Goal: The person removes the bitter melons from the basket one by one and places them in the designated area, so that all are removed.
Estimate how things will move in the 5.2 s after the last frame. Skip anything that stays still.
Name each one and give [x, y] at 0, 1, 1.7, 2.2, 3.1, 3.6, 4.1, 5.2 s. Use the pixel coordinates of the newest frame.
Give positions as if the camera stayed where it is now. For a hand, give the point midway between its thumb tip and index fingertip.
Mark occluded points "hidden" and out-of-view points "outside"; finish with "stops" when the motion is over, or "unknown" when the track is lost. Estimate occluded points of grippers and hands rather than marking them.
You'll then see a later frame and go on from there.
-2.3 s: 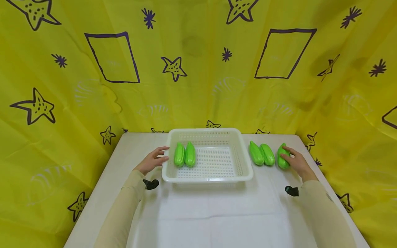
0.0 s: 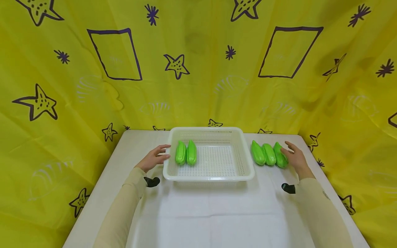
right hand: [288, 144] [284, 130] [274, 125] unknown

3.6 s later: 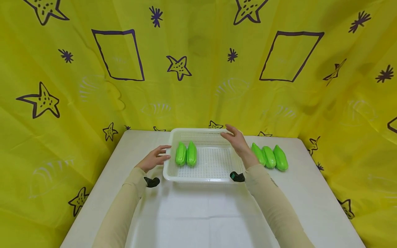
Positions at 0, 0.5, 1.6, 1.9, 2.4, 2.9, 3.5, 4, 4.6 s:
green bitter melon: [192, 154] [192, 154] [192, 154] [192, 154] [192, 154] [191, 155] [192, 156] [195, 155] [202, 155]
right hand: [227, 129] [216, 131] [201, 141] [198, 143] [195, 146] [192, 150] [192, 153] [196, 153] [199, 153]

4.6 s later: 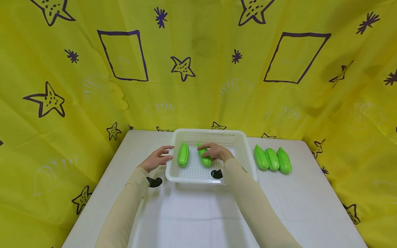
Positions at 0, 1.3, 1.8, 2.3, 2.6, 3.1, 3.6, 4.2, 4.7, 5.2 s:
green bitter melon: [205, 156] [214, 135] [235, 134] [261, 156] [270, 170] [274, 183] stops
right hand: [202, 154] [212, 132] [235, 129] [261, 150] [272, 162] [274, 175] stops

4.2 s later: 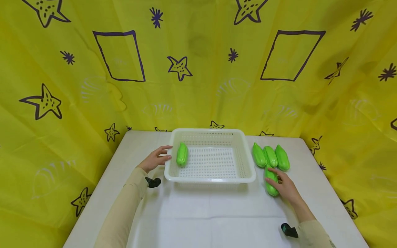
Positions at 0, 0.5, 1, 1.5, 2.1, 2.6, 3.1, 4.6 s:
right hand: [270, 174] [270, 174] [271, 173] [280, 169] [289, 154] [284, 145] [271, 134] [201, 129]

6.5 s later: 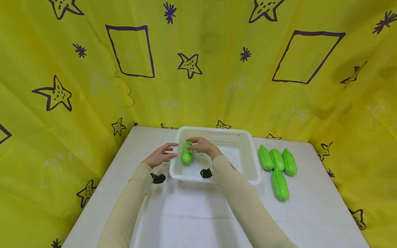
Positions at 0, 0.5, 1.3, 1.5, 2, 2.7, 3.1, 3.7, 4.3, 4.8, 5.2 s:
green bitter melon: [187, 154] [191, 155] [193, 155] [194, 154] [196, 153] [200, 144] [206, 140] [220, 141] [236, 145] [259, 153] [279, 159]
right hand: [189, 145] [188, 150] [191, 152] [192, 151] [194, 148] [197, 142] [202, 137] [219, 134] [235, 138] [261, 145] [281, 152]

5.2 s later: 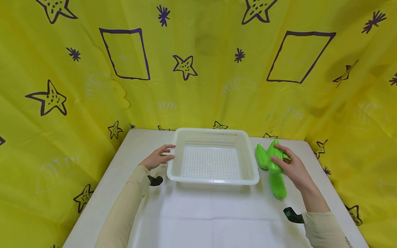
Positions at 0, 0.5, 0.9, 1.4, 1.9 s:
green bitter melon: [275, 158] [288, 173] [289, 179] [292, 184] hidden
right hand: [277, 151] [291, 165] [292, 170] [294, 175] unknown

